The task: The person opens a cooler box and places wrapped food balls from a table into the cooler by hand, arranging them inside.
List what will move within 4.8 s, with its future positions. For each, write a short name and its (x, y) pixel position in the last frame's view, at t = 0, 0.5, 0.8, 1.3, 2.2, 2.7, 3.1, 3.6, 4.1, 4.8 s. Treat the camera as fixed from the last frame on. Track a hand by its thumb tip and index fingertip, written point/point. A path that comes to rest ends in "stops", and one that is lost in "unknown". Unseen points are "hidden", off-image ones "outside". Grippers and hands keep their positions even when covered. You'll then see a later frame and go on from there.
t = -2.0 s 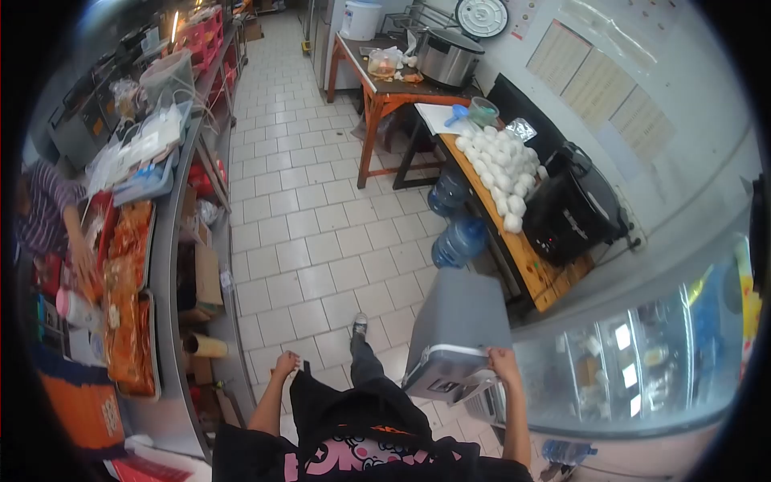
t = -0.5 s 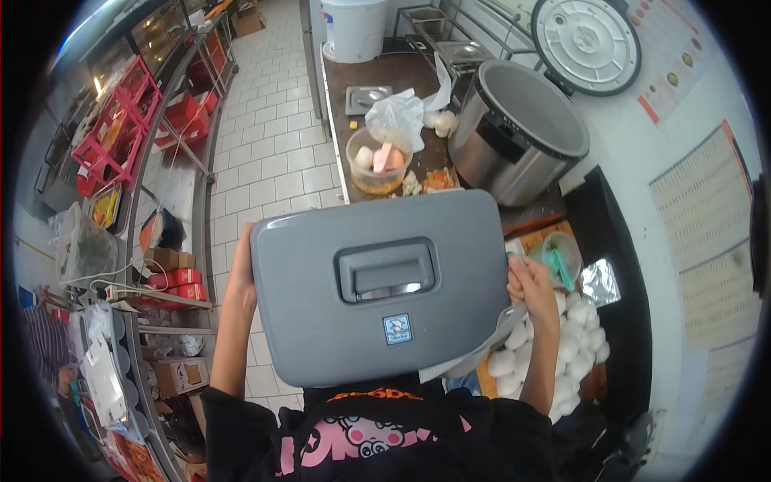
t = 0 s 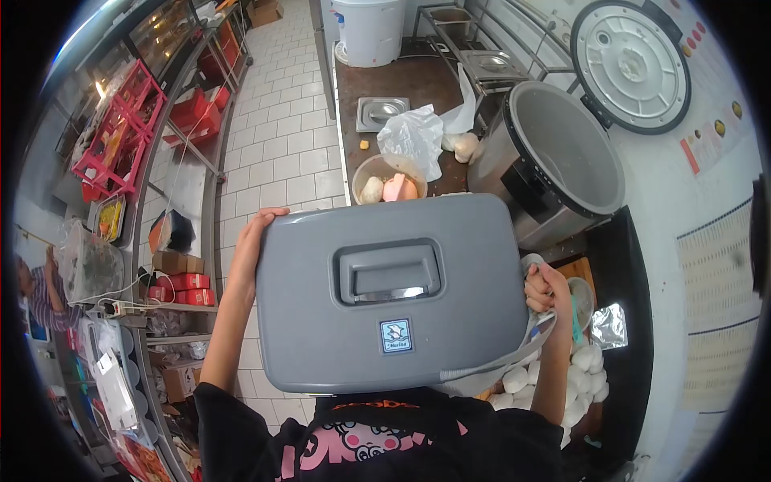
gray cooler box with hinged lid: (392, 293) (391, 217) (390, 217) (394, 215) (394, 209) (393, 213) (366, 221) (394, 222) stops
white wrapped food ball: hidden hidden hidden hidden hidden hidden hidden (520, 376) (479, 365) (360, 210)
left hand: (267, 214)/(287, 214) (297, 125)/(312, 128) (295, 127)/(308, 128) (387, 207)/(374, 187) (381, 91)/(397, 72) outside outside (445, 337)/(446, 321) (493, 341)/(493, 360) (387, 198)/(372, 188)
right hand: (544, 263)/(532, 273) (541, 183)/(533, 187) (544, 200)/(533, 204) (523, 252)/(525, 234) (504, 277)/(537, 249) (456, 89)/(447, 39) (543, 248)/(550, 240) (514, 370)/(531, 378) (521, 395)/(529, 385) (571, 433)/(582, 435)

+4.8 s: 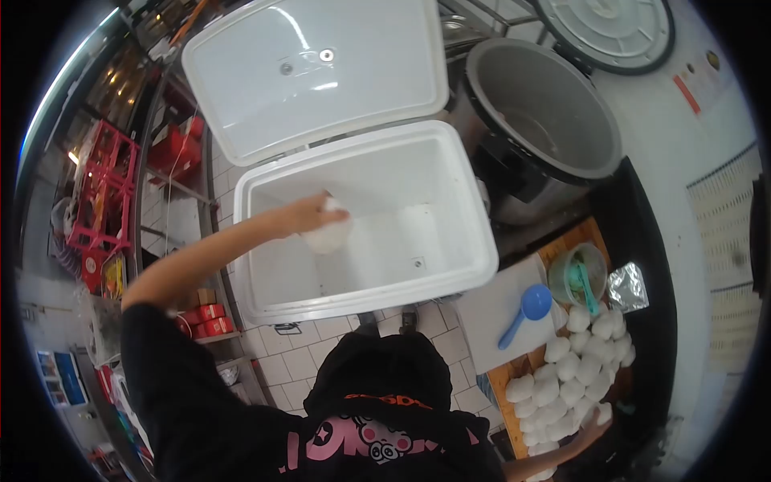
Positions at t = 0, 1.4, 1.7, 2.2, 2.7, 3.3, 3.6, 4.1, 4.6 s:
white wrapped food ball: (599, 416) (360, 234) (353, 232) stops
white wrapped food ball: hidden hidden hidden hidden (603, 384) (610, 399) (562, 329) (349, 264) (330, 275)
white wrapped food ball: hidden hidden hidden hidden (587, 369) (568, 375) (424, 378) (280, 357) (260, 338)
left hand: (345, 213)/(334, 202) (240, 278)/(247, 261) (237, 276)/(239, 257) (361, 385)/(377, 388) (597, 368)/(583, 353) (583, 372)/(576, 361) (413, 352)/(430, 352) (259, 346)/(275, 336) (232, 329)/(252, 318)
right hand: (597, 410)/(610, 410) (340, 228)/(371, 224) (337, 215)/(365, 227) (553, 393)/(566, 393) (597, 374)/(608, 386) (623, 401)/(618, 388) (594, 307)/(551, 290) (331, 259)/(357, 254) (337, 269)/(345, 279)

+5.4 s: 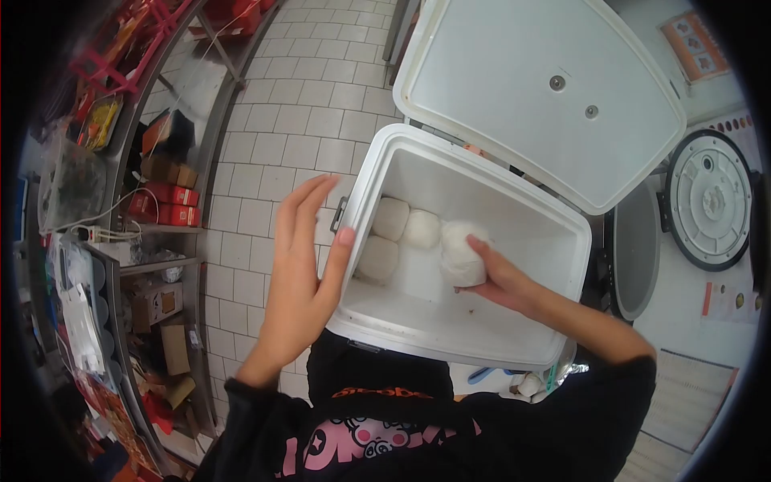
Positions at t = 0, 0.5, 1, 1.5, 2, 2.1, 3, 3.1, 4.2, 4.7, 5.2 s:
white wrapped food ball: (464, 254) (415, 271) (410, 262) stops
white wrapped food ball: hidden hidden hidden hidden (505, 401) (506, 402) (492, 395) (494, 393) (459, 247) stops
white wrapped food ball: hidden hidden hidden hidden hidden hidden (517, 387) (520, 389) (538, 419) (594, 403) (489, 266)
left hand: (348, 236)/(320, 174) (356, 249)/(340, 200) (348, 246)/(343, 200) (350, 249)/(349, 207) (519, 428)/(514, 433) (533, 416)/(526, 421) (517, 375)/(506, 391) (522, 370)/(509, 386) (479, 246)/(462, 228) (447, 258)/(462, 257) (435, 221)/(446, 199)
right hand: (468, 238)/(450, 242) (419, 257)/(434, 268) (420, 255)/(405, 260) (492, 276)/(473, 283) (493, 411)/(507, 412) (499, 401)/(520, 402) (512, 388)/(517, 398) (521, 381)/(523, 396) (544, 424)/(549, 420) (601, 409)/(610, 395) (478, 287)/(483, 256)

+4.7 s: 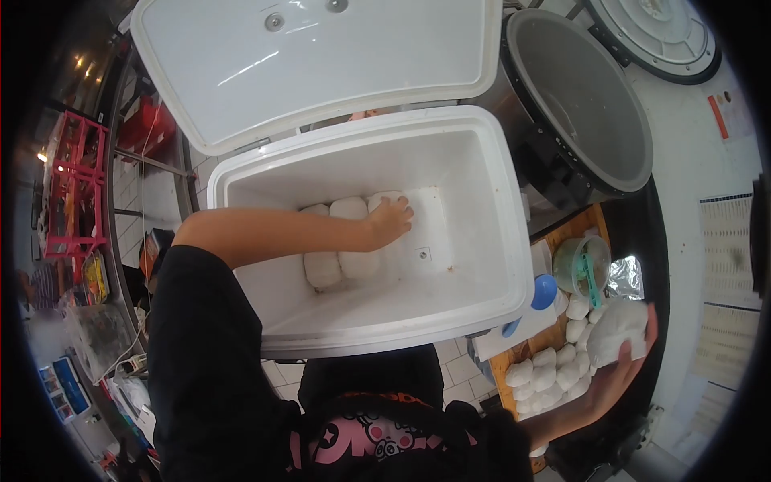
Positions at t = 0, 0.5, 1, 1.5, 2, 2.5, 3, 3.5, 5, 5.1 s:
white wrapped food ball: (618, 333) (424, 218) (409, 254) (391, 256) stops
white wrapped food ball: hidden hidden hidden hidden hidden (595, 337) (566, 342) (497, 364) (226, 291) (226, 293)
white wrapped food ball: hidden hidden hidden hidden hidden hidden hidden (607, 365) (429, 208) (429, 209)
left hand: (386, 231)/(404, 221) (252, 232)/(256, 206) (243, 238)/(248, 230) (243, 237)/(248, 228) (330, 348)/(335, 327) (548, 348)/(542, 355) (573, 323)/(577, 334) (505, 332)/(511, 345) (209, 238)/(246, 258) (208, 239)/(244, 258)
right hand: (629, 340)/(645, 307) (420, 247)/(410, 212) (399, 257)/(423, 256) (390, 255)/(411, 245) (565, 335)/(563, 334) (587, 336)/(605, 338) (617, 358)/(616, 357) (617, 361)/(609, 355) (420, 218)/(409, 200) (422, 206)/(415, 186)

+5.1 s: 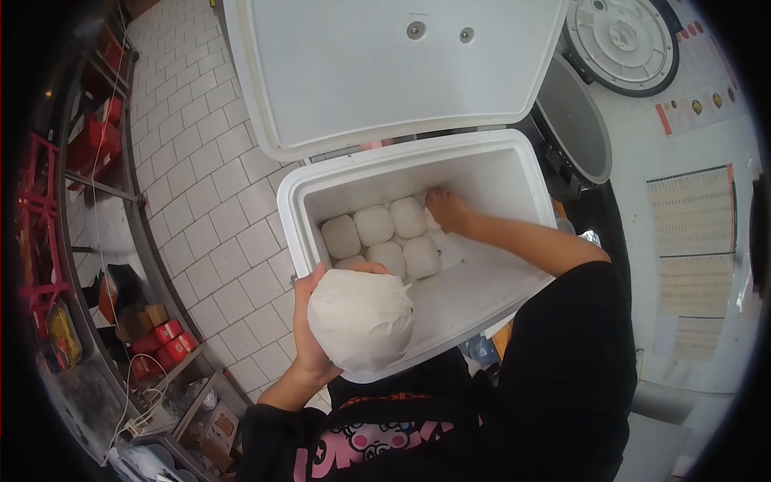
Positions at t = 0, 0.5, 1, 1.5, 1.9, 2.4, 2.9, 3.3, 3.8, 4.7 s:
white wrapped food ball: (360, 319) (358, 316) (416, 262) (527, 220) (519, 213) (453, 246) (454, 248) (460, 248) hidden hidden
left hand: (314, 263)/(376, 275) (311, 263)/(374, 267) (386, 227)/(425, 225) (494, 187)/(485, 186) (539, 202)/(489, 184) (472, 233)/(423, 235) (456, 229)/(441, 241) (448, 242)/(450, 226) (479, 266)/(483, 257) (566, 324)/(559, 337)
right hand: (437, 209)/(429, 192) (438, 218)/(425, 199) (491, 284)/(480, 226) (537, 238)/(520, 210) (527, 232)/(518, 199) (547, 250)/(545, 229) (550, 244)/(550, 226) (592, 254)/(580, 249) (542, 347)/(545, 346) (584, 347)/(584, 342)

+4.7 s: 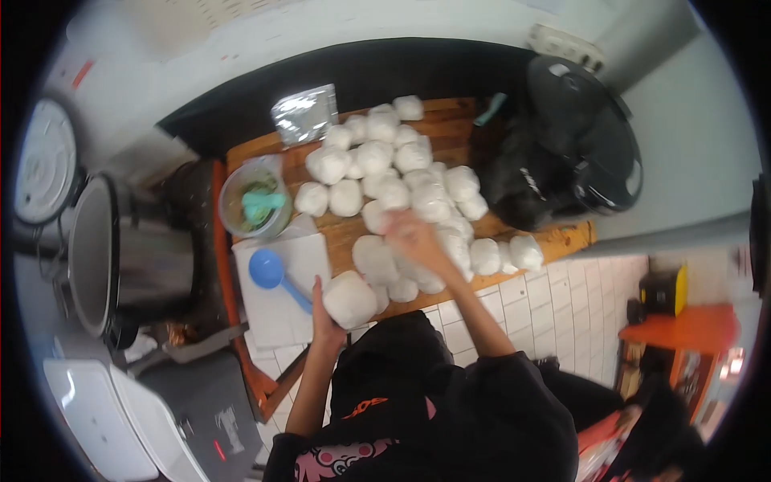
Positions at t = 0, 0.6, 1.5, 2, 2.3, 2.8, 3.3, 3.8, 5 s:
white wrapped food ball: (349, 300) (259, 409) outside outside outside outside (217, 438) (222, 445) hidden
white wrapped food ball: hidden (371, 192) (203, 445) (199, 448) (199, 444) (194, 461) (189, 480) (189, 480) hidden
left hand: (315, 277)/(352, 273) (224, 408)/(242, 387) outside outside outside outside outside outside (381, 419)/(367, 410)
right hand: (387, 237)/(386, 223) (380, 187)/(380, 155) (211, 446)/(191, 422) (198, 444)/(205, 427) (195, 440)/(210, 429) outside (210, 445)/(222, 434) (218, 451)/(229, 438) (388, 381)/(379, 371)

